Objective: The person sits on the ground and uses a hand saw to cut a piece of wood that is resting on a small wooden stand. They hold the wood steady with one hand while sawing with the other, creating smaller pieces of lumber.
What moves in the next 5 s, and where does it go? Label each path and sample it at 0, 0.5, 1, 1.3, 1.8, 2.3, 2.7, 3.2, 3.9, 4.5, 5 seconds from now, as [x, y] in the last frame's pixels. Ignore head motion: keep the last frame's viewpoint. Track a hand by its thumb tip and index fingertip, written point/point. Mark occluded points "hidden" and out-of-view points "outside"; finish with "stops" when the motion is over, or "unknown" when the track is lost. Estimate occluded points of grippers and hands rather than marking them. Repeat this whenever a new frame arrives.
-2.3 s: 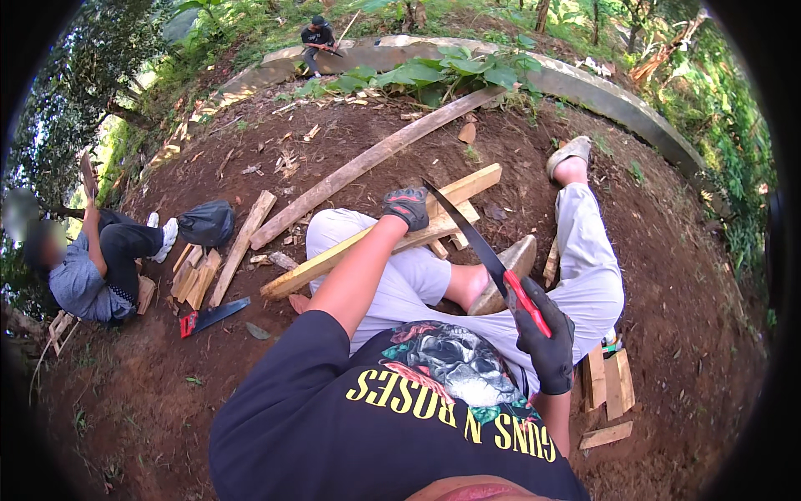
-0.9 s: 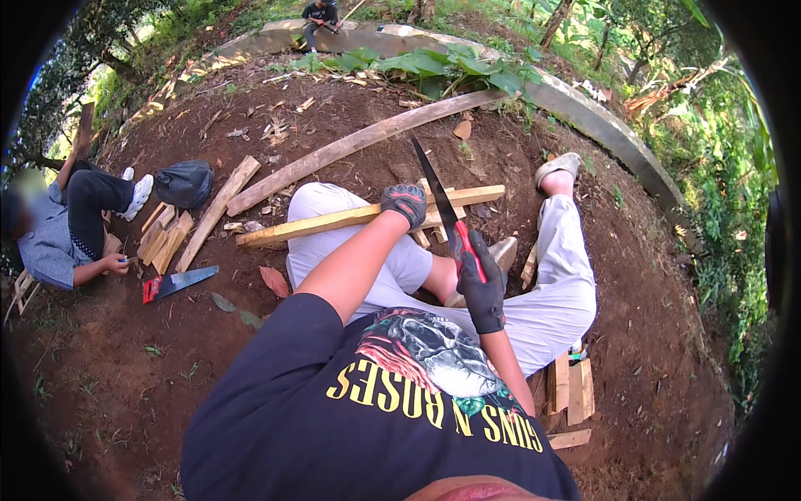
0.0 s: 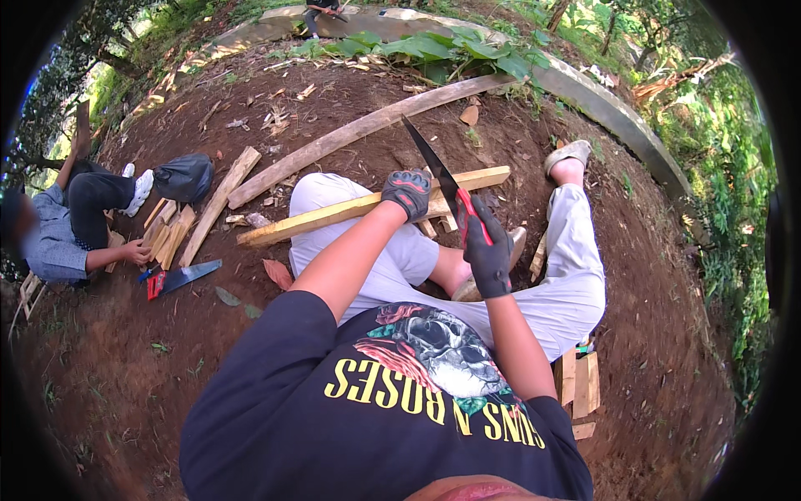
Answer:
hand saw with red handle and black blade: [451, 190] [439, 179] [435, 173] [435, 173] [435, 173] [435, 173] [435, 173] [435, 173] [435, 173] [442, 173] [447, 178]
long yellowish wooden plank: [376, 204] [378, 203] [381, 189] [381, 185] [386, 189] [376, 190] [381, 195] [381, 198] [439, 182] [378, 200] [377, 201]
hammer with green and black handle: [583, 347] [583, 347] [583, 347] [583, 347] [586, 350] hidden hidden hidden [170, 217] [106, 167] [106, 167]
left hand: [420, 194]/[421, 185] [414, 191]/[411, 181] [408, 196]/[401, 176] [411, 197]/[403, 177] [414, 196]/[407, 177] [418, 193]/[414, 180] [438, 193]/[437, 181] [433, 190]/[432, 184] [444, 187]/[441, 180] [433, 185]/[433, 182] [423, 190]/[423, 184]
right hand: [473, 219]/[476, 200] [451, 232]/[461, 211] [567, 304]/[576, 294] [552, 346]/[549, 356] [550, 341]/[551, 352] [570, 361]/[571, 368] [572, 370]/[569, 372] [632, 350]/[624, 360] [213, 252]/[236, 225] [458, 222]/[462, 207] [452, 243]/[464, 231]

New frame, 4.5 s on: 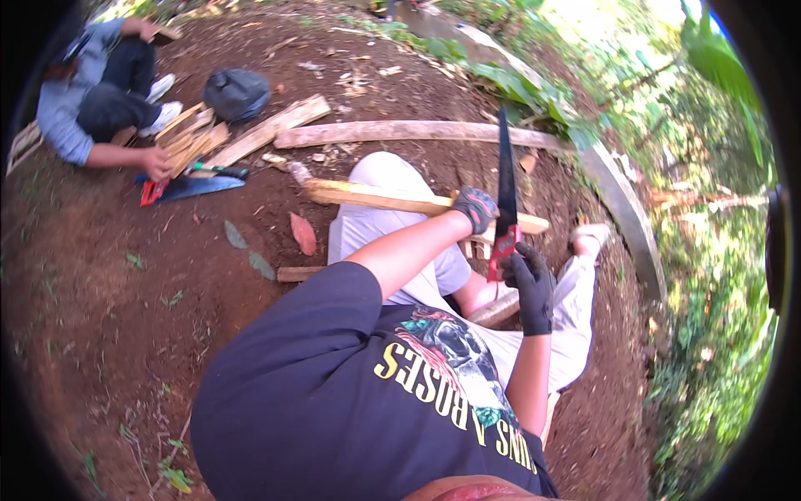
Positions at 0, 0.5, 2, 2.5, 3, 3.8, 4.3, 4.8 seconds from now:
hand saw with red handle and black blade: [507, 210] [500, 214] [500, 213] [514, 303] [511, 262] [514, 311] [508, 205] [518, 307]
right hand: [513, 260]/[516, 248] [487, 272]/[498, 267] [511, 253]/[518, 241] [526, 352]/[532, 332] [524, 300]/[531, 286] [526, 358]/[531, 341] [520, 239]/[527, 229] [529, 355]/[534, 337]

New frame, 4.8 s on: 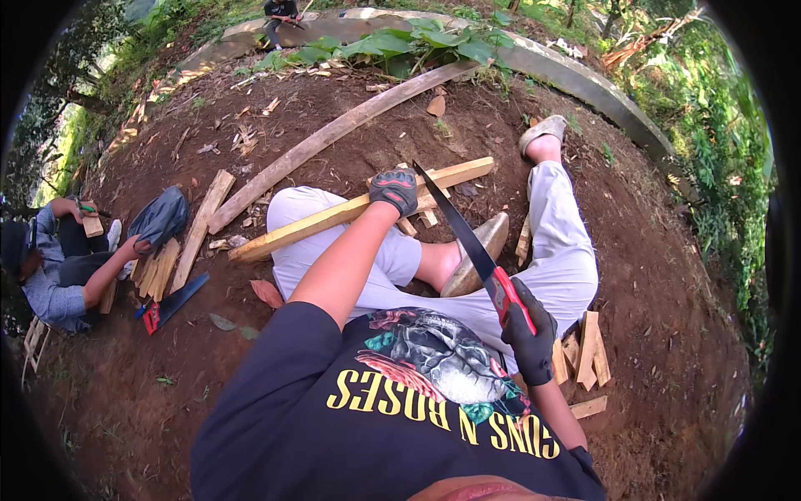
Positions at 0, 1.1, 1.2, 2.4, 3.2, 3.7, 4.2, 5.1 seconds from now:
hand saw with red handle and black blade: [479, 257] [484, 255] [481, 252] [426, 165] [430, 164] [481, 256] [427, 162] [438, 187]
right hand: [510, 304]/[512, 280] [523, 306]/[523, 283] [520, 301]/[519, 280] [454, 200]/[457, 184] [447, 208]/[450, 190] [505, 300]/[502, 280] [443, 199]/[442, 181] [456, 223]/[458, 204]

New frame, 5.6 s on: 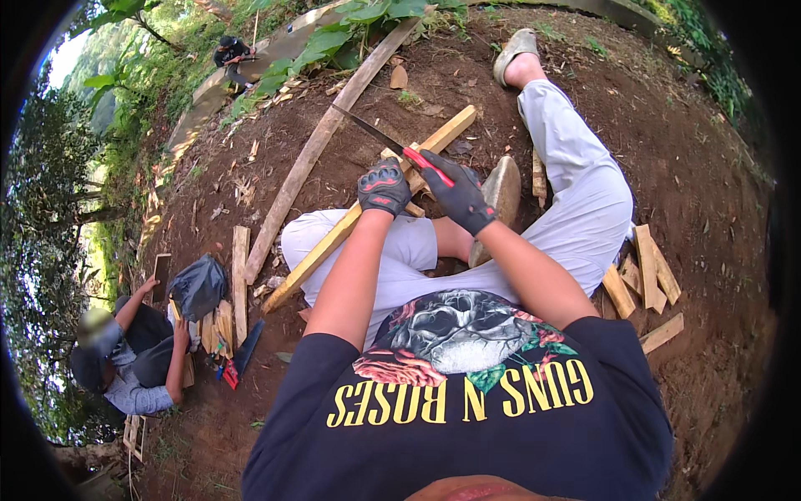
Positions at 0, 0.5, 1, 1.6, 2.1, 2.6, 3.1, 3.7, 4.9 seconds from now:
hand saw with red handle and black blade: [396, 148] [470, 216] [401, 155] [390, 145] [461, 205] [468, 213] [408, 160] [430, 170] [480, 196]
long yellowish wooden plank: [369, 203] [368, 209] [366, 206] [367, 205] [370, 211] [367, 213] [364, 209] [377, 225] [376, 223]
left hand: [397, 181]/[392, 172] [397, 183]/[391, 175] [402, 182]/[391, 172] [402, 182]/[392, 172] [401, 183]/[391, 175] [398, 180]/[392, 173] [398, 175]/[392, 169] [408, 200]/[398, 186] [404, 198]/[399, 188]
right hand: [430, 177]/[430, 159] [509, 255]/[505, 232] [437, 182]/[435, 166] [420, 167]/[419, 154] [495, 231]/[490, 212] [506, 242]/[501, 224] [447, 185]/[443, 170] [471, 187]/[466, 173] [540, 210]/[527, 195]

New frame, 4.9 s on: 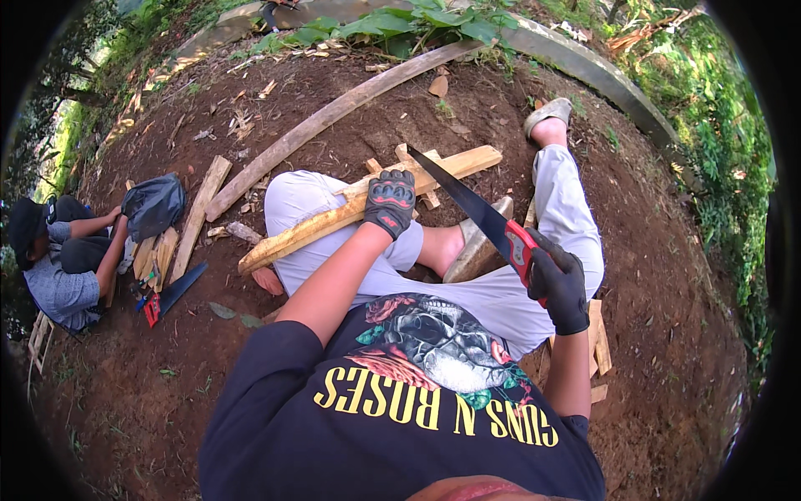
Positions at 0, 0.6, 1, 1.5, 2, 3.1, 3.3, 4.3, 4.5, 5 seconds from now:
hand saw with red handle and black blade: [489, 222] [486, 222] [429, 162] [494, 235] [487, 221] [441, 170] [440, 169] [434, 161] [434, 161] [500, 237]
left hand: [405, 194]/[404, 183] [406, 189]/[402, 175] [408, 188]/[404, 175] stops
right hand: [539, 253]/[528, 237] [532, 250]/[523, 235] [460, 182]/[462, 170] [539, 271]/[532, 251] [530, 258]/[532, 233] [465, 191]/[470, 173] [468, 199]/[471, 179] [463, 187]/[465, 168] [464, 187]/[467, 168] [544, 280]/[541, 257]

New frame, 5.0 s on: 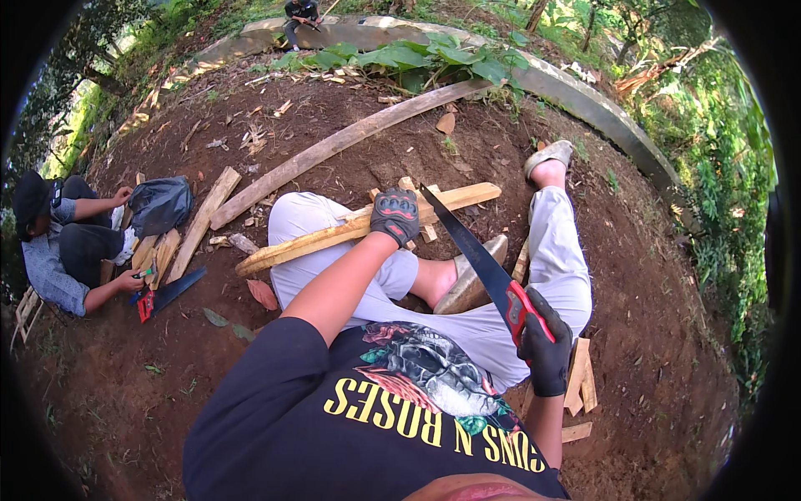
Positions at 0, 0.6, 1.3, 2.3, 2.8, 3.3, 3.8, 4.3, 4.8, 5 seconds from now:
hand saw with red handle and black blade: [492, 273] [449, 211] [452, 222] [452, 221] [458, 234] [488, 267] [435, 194] [488, 273] [433, 193] [433, 196]
right hand: [531, 316]/[530, 294] [476, 238]/[481, 219] [483, 252]/[486, 236] [479, 250]/[484, 230] [486, 269]/[489, 249] [530, 311]/[527, 288] [457, 220]/[463, 200] [523, 316]/[523, 290] [451, 231]/[461, 204] [463, 240]/[469, 212]

